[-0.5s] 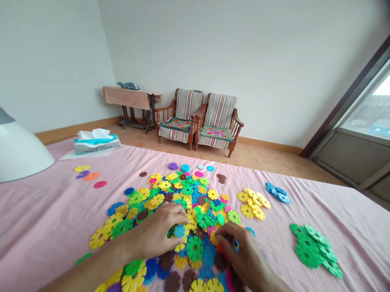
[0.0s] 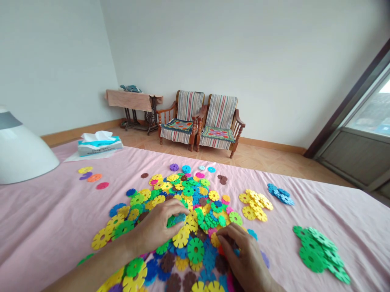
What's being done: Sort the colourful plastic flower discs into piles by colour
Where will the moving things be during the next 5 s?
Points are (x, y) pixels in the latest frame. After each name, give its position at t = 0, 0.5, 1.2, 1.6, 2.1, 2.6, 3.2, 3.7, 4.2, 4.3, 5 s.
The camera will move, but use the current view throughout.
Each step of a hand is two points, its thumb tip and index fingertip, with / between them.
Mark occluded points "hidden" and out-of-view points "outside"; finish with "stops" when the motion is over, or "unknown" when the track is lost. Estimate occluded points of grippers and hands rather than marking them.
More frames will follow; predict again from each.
small light blue disc: (180, 219) (179, 212) (171, 206) hidden hidden hidden hidden hidden hidden hidden hidden
left hand: (182, 222)/(191, 216) (177, 217)/(188, 209) (175, 205)/(182, 200) (189, 243)/(198, 214) (189, 218)/(192, 200) (188, 230)/(196, 213) (187, 230)/(196, 224) (188, 229)/(197, 222) stops
right hand: (220, 236)/(217, 244) (219, 237)/(216, 245) (218, 238)/(215, 246) (219, 239)/(216, 247) (219, 240)/(216, 247) (219, 238)/(217, 249) (219, 240)/(213, 229) (243, 224)/(243, 231) (266, 255)/(252, 241) (261, 260)/(245, 244) (237, 249)/(225, 241)

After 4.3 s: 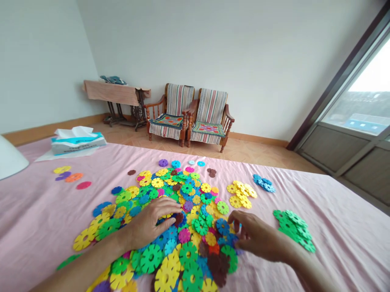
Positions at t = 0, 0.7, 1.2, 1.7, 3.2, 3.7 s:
heap of mixed-colour flower discs: (163, 231) (163, 231) (163, 232) (163, 232) (156, 244) (157, 224)
left hand: (176, 220)/(184, 213) (176, 220)/(184, 213) (176, 220)/(184, 214) (176, 220)/(185, 213) outside (195, 269)/(203, 237)
right hand: (244, 243)/(230, 230) (222, 236)/(212, 229) (217, 237)/(212, 240) (217, 230)/(214, 236) outside (215, 254)/(204, 240)

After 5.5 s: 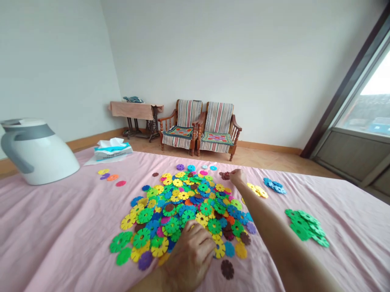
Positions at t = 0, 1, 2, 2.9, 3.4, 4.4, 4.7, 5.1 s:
brown flower disc: (227, 269) (231, 269) (227, 176) (227, 176) (227, 176) hidden hidden hidden
left hand: (216, 248)/(219, 255) (181, 201)/(182, 201) (182, 202)/(183, 203) stops

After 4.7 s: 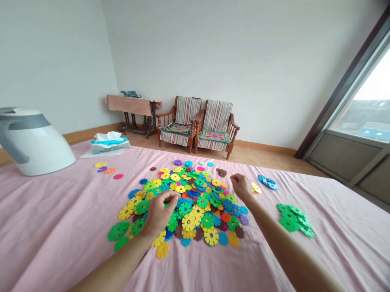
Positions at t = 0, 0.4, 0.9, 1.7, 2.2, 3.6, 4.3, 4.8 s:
blue flower disc: hidden (231, 205) (246, 205) (272, 183) (274, 182) hidden hidden hidden
left hand: (179, 196)/(181, 198) (179, 195)/(180, 196) (181, 196)/(180, 197) (180, 196)/(179, 197) (182, 196)/(180, 196) (187, 204)/(189, 205) (189, 212)/(194, 199) (201, 233)/(206, 212)
right hand: (234, 179)/(230, 180) (228, 207)/(228, 203) (241, 198)/(236, 198) (276, 186)/(275, 186) (255, 197)/(252, 198) (223, 211)/(229, 195) (203, 208)/(197, 196) (210, 207)/(209, 193)

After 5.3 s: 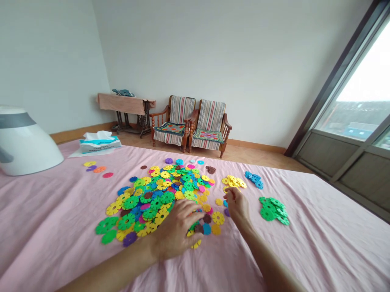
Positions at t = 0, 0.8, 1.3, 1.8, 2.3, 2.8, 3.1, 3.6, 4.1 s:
heap of mixed-colour flower discs: (160, 203) (159, 200) (154, 202) (146, 200) (152, 202) (147, 205) (152, 203) stops
golden yellow flower disc: (216, 230) (216, 230) (216, 230) (216, 230) (216, 230) (216, 230) (216, 230) (227, 229) hidden
left hand: (203, 235)/(207, 218) (204, 224)/(206, 226) (167, 201)/(173, 204) (218, 191)/(216, 181) (194, 209)/(192, 205) (201, 172)/(200, 167) (192, 179)/(193, 178) (216, 268)/(220, 249) (183, 204)/(188, 207)
right hand: (229, 191)/(225, 192) (239, 191)/(235, 193) (237, 192)/(234, 195) (236, 193)/(232, 195) (234, 193)/(230, 195) (234, 193)/(229, 195) (232, 193)/(228, 196) (232, 194)/(228, 196) (229, 196)/(225, 197)

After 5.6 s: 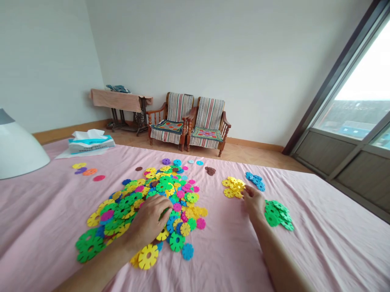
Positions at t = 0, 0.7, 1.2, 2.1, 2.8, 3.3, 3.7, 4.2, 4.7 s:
small yellow flower disc: (203, 212) (203, 212) (207, 209) (211, 202) (229, 169) (224, 165) (207, 191) (204, 208) (218, 178)
right hand: (244, 191)/(244, 187) (206, 216)/(202, 211) (211, 211)/(208, 207) (215, 202)/(215, 204) (234, 171)/(231, 170) (228, 167)/(226, 166) (212, 192)/(208, 191) (210, 206)/(204, 207) (222, 179)/(220, 178)

